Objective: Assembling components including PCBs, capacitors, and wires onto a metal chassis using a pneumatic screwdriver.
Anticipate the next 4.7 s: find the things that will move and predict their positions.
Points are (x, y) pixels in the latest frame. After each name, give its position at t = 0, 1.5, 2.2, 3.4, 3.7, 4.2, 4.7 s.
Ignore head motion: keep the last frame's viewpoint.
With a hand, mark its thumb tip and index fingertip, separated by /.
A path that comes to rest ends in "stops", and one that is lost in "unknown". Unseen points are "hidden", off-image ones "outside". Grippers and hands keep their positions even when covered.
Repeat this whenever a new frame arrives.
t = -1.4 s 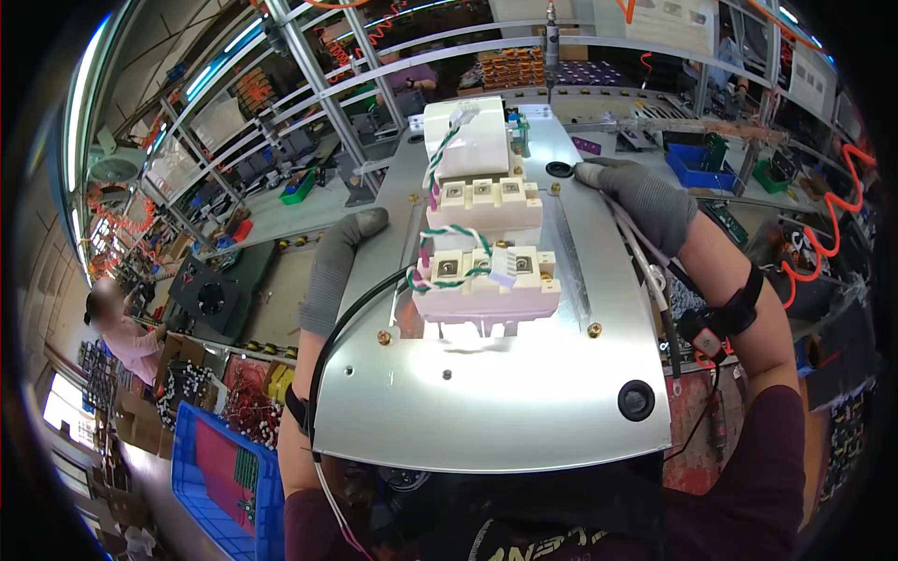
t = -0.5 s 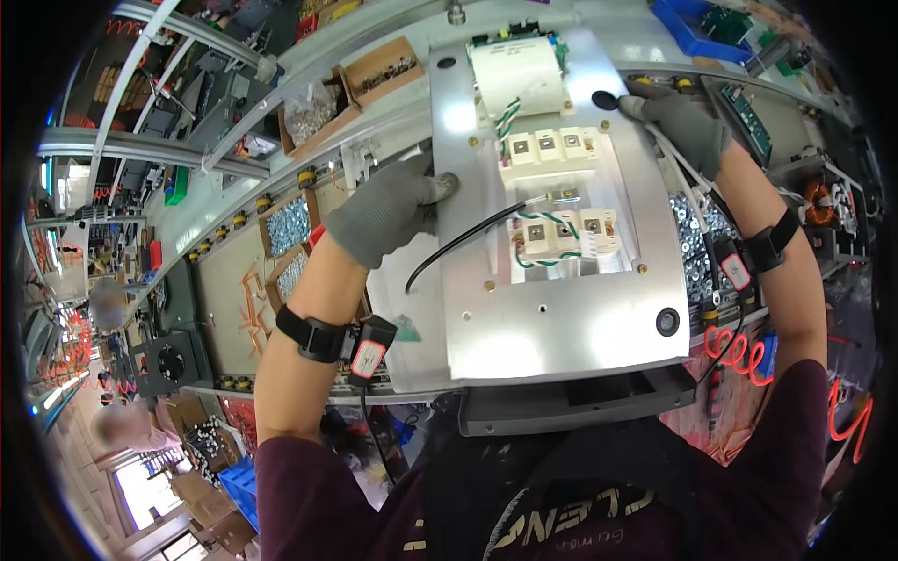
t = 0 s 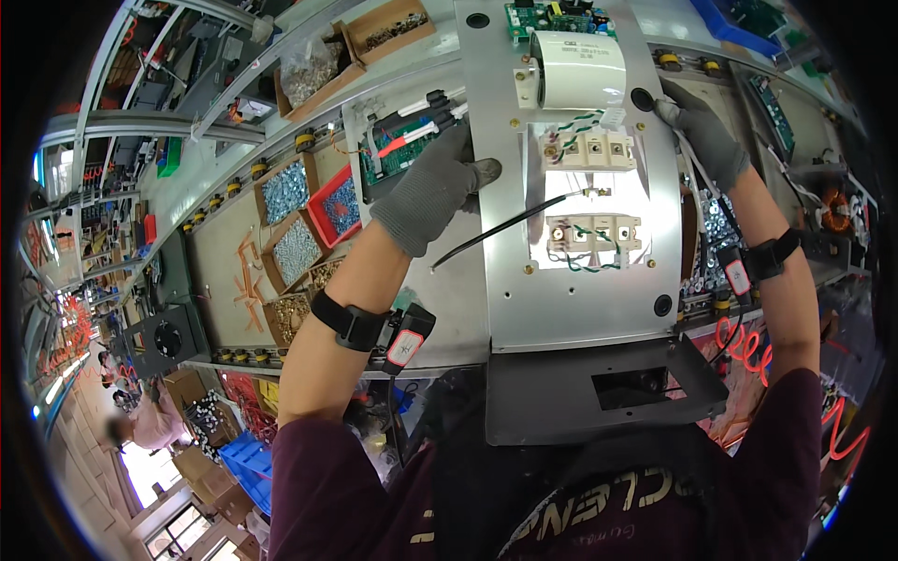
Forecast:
metal chassis with mounted components: (578, 175) (565, 239) stops
red and black pneumatic screwdriver: (718, 387) (718, 387) (723, 370) (451, 460) (452, 453) (465, 426) (466, 428)
left hand: (501, 167)/(492, 135) (312, 317)/(306, 313) (299, 368)/(296, 352) (424, 387)/(446, 384) (438, 374)/(456, 371) (477, 299)/(471, 298) (481, 298)/(487, 283)
right hand: (656, 101)/(641, 81) (665, 379)/(667, 363) (718, 391)/(711, 380) (447, 467)/(474, 431) (447, 466)/(455, 435) (430, 436)/(474, 398) (442, 430)/(473, 405)

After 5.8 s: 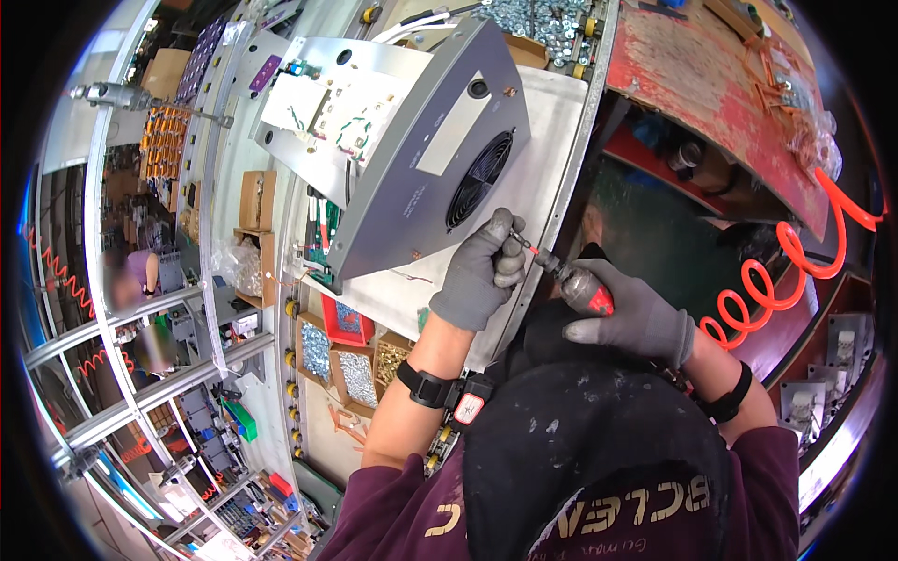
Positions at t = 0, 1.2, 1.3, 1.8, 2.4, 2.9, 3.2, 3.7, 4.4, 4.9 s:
metal chassis with mounted components: (382, 140) (382, 140) (382, 140) (382, 140) (382, 140) (382, 140) (377, 116) (437, 57) outside (389, 12)
red and black pneumatic screwdriver: (579, 288) (605, 180) (604, 180) (592, 169) (592, 155) (713, 85) (710, 80) (705, 71) (696, 56) (696, 56)
green circuit board on gray plate: (320, 236) (320, 236) (320, 236) (320, 236) (320, 236) (320, 236) (320, 236) (329, 208) (345, 171) (329, 247)
left hand: (500, 214)/(516, 229) (443, 112)/(467, 85) (449, 117)/(476, 88) (453, 128)/(482, 104) (451, 119)/(490, 97) (319, 226)/(332, 216) (422, 231)/(446, 224) (362, 226)/(337, 209) (356, 204)/(345, 180) (455, 95)/(431, 110)
right hand: (571, 335)/(576, 269) (602, 216)/(600, 183) (601, 214)/(599, 182) (589, 203)/(586, 173) (593, 180)/(594, 150) (704, 87)/(714, 76) (635, 60)/(624, 30) (533, 1)/outside outside outside

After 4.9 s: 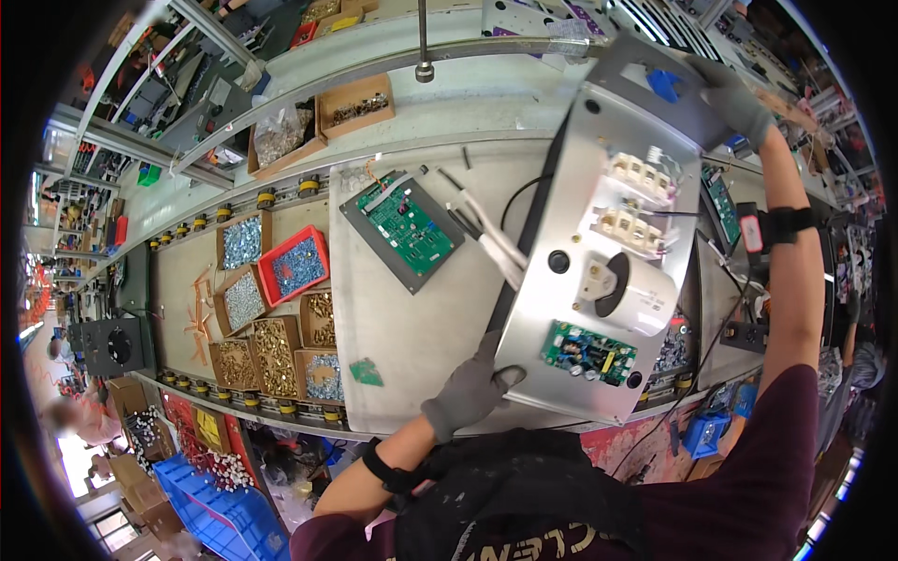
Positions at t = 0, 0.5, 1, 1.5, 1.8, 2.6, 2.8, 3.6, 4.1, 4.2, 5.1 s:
metal chassis with mounted components: (617, 231) (514, 257) (493, 247) (524, 239) (533, 251) (495, 254) (466, 270) (475, 275) stops
left hand: (520, 373)/(504, 335) (433, 406)/(421, 384) (434, 416)/(423, 392) (385, 354)/(393, 341) (410, 306)/(423, 299) (443, 371)/(443, 351) (447, 385)/(458, 387) (473, 373)/(472, 348) (472, 400)/(464, 375) (475, 399)/(467, 374) (221, 443)/(220, 441)
right hand: (707, 93)/(684, 57) (681, 216)/(681, 196) (574, 318)/(572, 308) (614, 343)/(606, 336) (618, 387)/(592, 375) (652, 394)/(622, 380) (609, 391)/(581, 374) (488, 425)/(492, 406) (500, 375)/(500, 353) (489, 382)/(490, 359) (342, 462)/(350, 448)

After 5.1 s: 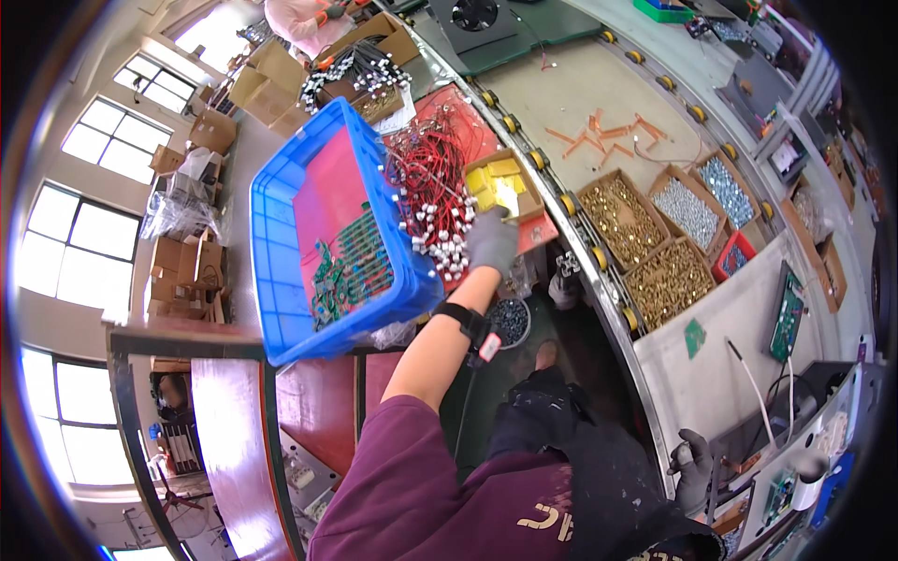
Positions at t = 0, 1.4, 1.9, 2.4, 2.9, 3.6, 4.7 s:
red and black wire lead: hidden (710, 327) (693, 409) (700, 510) (697, 471) (695, 487) (694, 504)
left hand: (511, 223)/(503, 215) (669, 375)/(665, 377) (685, 454)/(677, 461) (690, 551)/(685, 546) (671, 497)/(666, 486) (723, 483)/(718, 474) (728, 483)/(728, 473)
right hand: (685, 448)/(683, 439) (779, 306)/(772, 313) (741, 476)/(746, 456) (702, 540)/(691, 530) (699, 526)/(710, 517) (712, 489)/(720, 480) (716, 495)/(724, 485)

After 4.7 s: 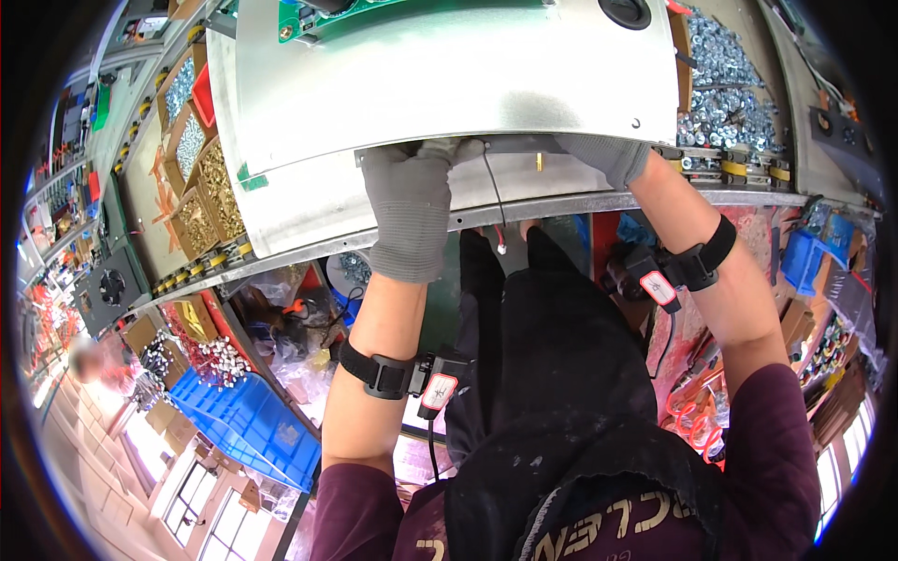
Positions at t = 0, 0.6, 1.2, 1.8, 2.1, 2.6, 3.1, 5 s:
red and black wire lead: (494, 189) (516, 191) (553, 173) (572, 189) (566, 187) (537, 199) (518, 203) hidden
left hand: (444, 113)/(439, 104) (482, 118)/(462, 100) (509, 140)/(470, 128) (496, 126)/(491, 105) (489, 116)/(489, 98) (428, 148)/(426, 129) (400, 146)/(399, 129) (412, 173)/(401, 171)
right hand: (523, 115)/(507, 92) (538, 125)/(539, 103) (573, 114)/(558, 76) (585, 127)/(587, 106) (576, 110)/(572, 90) (551, 124)/(540, 108) (522, 135)/(513, 120) unknown

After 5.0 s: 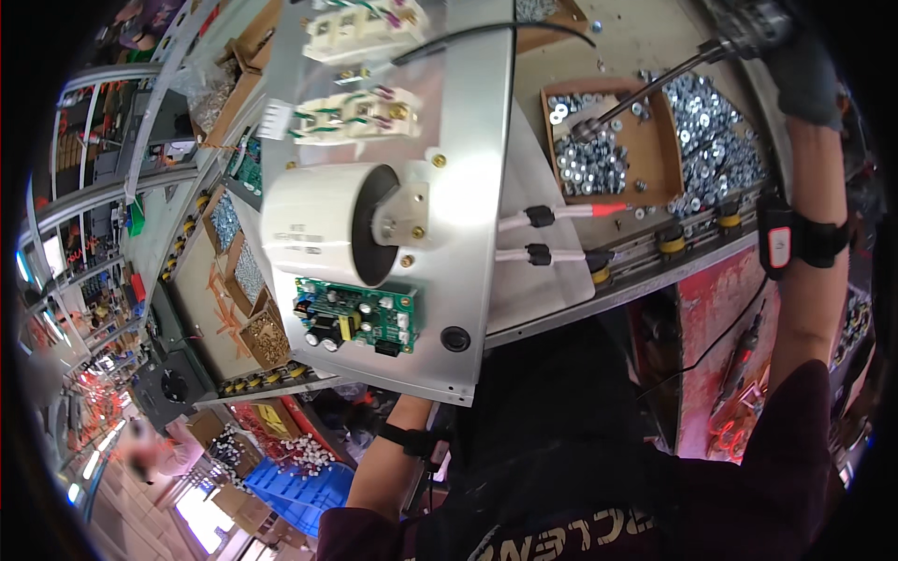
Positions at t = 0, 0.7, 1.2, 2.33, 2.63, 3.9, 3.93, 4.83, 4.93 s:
long-shaft pneumatic socket driver: (741, 31) (525, 152) (511, 162) hidden hidden hidden hidden hidden hidden
red and black wire lead: hidden hidden (469, 355) (469, 355) (469, 355) (356, 400) (351, 392) (342, 335) (333, 336)
left hand: (479, 305)/(468, 301) (467, 317)/(449, 313) (456, 327)/(439, 319) (311, 453)/(331, 439) (279, 460)/(298, 447) (427, 284)/(443, 254) (427, 281)/(442, 250) (420, 266)/(429, 233) (419, 268)/(427, 234)

